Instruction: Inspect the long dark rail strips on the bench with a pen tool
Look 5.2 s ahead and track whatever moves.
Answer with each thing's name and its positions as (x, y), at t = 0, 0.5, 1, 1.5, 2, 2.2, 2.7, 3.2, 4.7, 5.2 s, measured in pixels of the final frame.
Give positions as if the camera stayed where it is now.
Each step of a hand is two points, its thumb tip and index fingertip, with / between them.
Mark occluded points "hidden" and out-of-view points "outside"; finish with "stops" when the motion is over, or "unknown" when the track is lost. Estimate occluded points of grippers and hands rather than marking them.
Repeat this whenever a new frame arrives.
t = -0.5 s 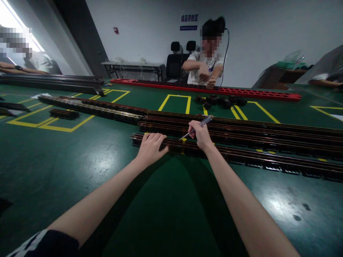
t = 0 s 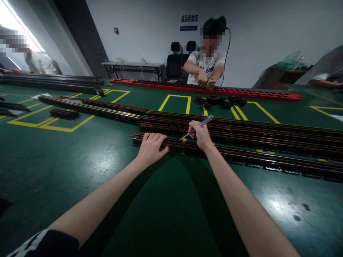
long dark rail strip: (242, 155) (242, 155) (242, 155) (242, 155) (242, 155) (243, 155) (239, 154) (235, 154) stops
left hand: (167, 145)/(167, 139) (167, 145)/(167, 139) (167, 145)/(167, 139) (167, 145)/(167, 139) (167, 145)/(167, 138) (166, 145)/(167, 138) (161, 143)/(166, 138) (157, 143)/(166, 138) (167, 146)/(168, 138) (168, 147)/(168, 139)

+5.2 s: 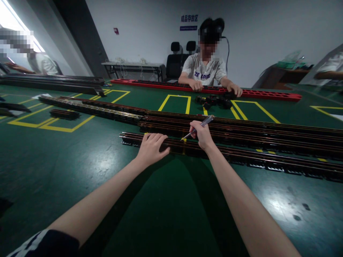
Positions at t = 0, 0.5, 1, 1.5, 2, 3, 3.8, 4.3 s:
long dark rail strip: (234, 154) (234, 154) (234, 154) (234, 154) (232, 154) (226, 153) stops
left hand: (168, 147)/(168, 139) (168, 146)/(168, 139) (168, 146)/(168, 139) (168, 145)/(168, 138) (163, 143)/(168, 137) (157, 143)/(168, 137) (167, 145)/(168, 138) (167, 145)/(168, 138)

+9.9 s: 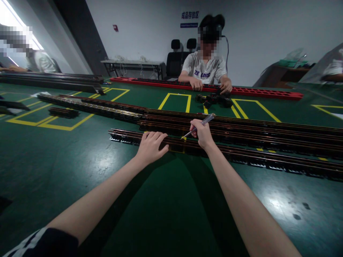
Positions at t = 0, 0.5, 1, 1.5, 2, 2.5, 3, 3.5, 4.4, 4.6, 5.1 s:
long dark rail strip: (227, 151) (227, 151) (227, 151) (227, 151) (225, 152) (222, 151) (219, 151) stops
left hand: (167, 144)/(167, 136) (168, 145)/(167, 136) (169, 145)/(167, 137) (168, 143)/(167, 137) (166, 143)/(167, 136) (162, 142)/(168, 136) (158, 142)/(167, 136) (157, 142)/(168, 136) (157, 142)/(167, 137) (157, 142)/(167, 137) (162, 143)/(168, 136)

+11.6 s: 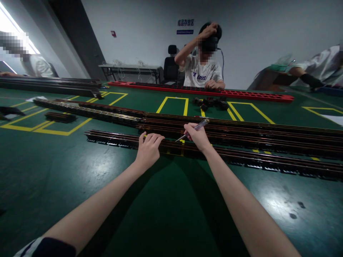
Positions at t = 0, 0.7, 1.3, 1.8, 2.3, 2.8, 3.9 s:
left hand: (155, 145)/(165, 139) (167, 148)/(167, 139) stops

